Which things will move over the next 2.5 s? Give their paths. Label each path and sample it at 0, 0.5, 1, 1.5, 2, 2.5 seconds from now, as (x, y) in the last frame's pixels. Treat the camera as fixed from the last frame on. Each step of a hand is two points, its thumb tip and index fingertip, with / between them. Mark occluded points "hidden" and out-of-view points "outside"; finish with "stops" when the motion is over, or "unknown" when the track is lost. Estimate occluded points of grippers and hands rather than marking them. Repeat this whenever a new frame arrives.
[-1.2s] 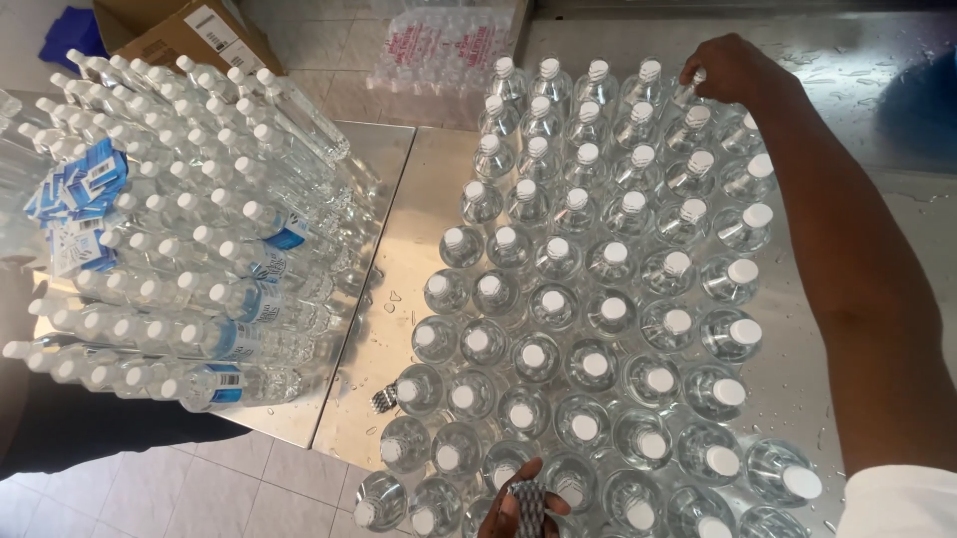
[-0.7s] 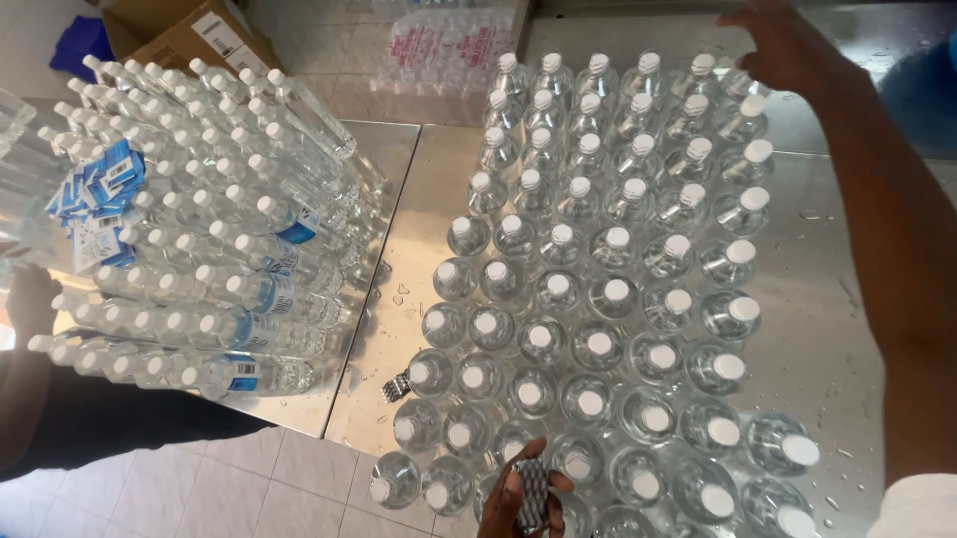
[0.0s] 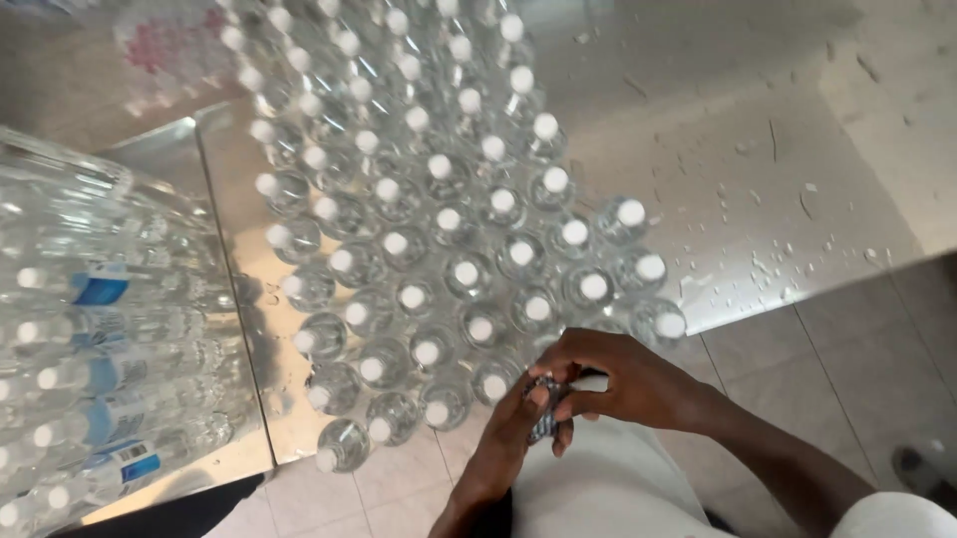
stack of patterned cap seals: (544, 408) (549, 417) (532, 417) (541, 423) (596, 393) (663, 371)
clear plastic cap seal: hidden (601, 362) (608, 339) (614, 341) hidden hidden
left hand: (542, 386)/(574, 374) (543, 403)/(564, 363) (522, 399)/(548, 366) (535, 403)/(560, 370) (597, 371)/(611, 337) (668, 357)/(673, 321)
right hand: (555, 405)/(536, 374) (614, 367)/(602, 349) (622, 360)/(613, 349) (620, 361)/(604, 333) (634, 383)/(616, 336) (678, 361)/(672, 339)

